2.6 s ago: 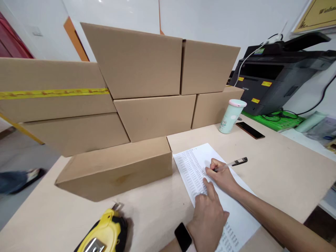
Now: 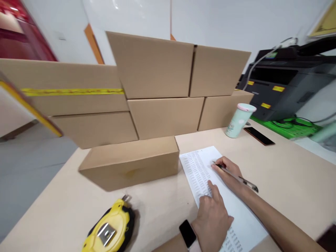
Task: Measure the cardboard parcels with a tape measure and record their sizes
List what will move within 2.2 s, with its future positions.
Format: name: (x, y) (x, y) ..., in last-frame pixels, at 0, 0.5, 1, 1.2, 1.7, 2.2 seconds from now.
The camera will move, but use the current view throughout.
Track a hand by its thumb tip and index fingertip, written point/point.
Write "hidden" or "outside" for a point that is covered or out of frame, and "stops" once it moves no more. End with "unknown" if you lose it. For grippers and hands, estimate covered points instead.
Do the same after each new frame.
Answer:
black and clear pen: (236, 177) (210, 184) stops
yellow and black tape measure: (111, 230) (111, 230) (119, 230) outside outside (113, 244)
small flat cardboard box: (132, 163) (132, 163) (132, 163) (132, 163) (129, 219) outside
left hand: (231, 218)/(217, 188) (207, 226)/(196, 210) outside/(101, 233) outside unknown

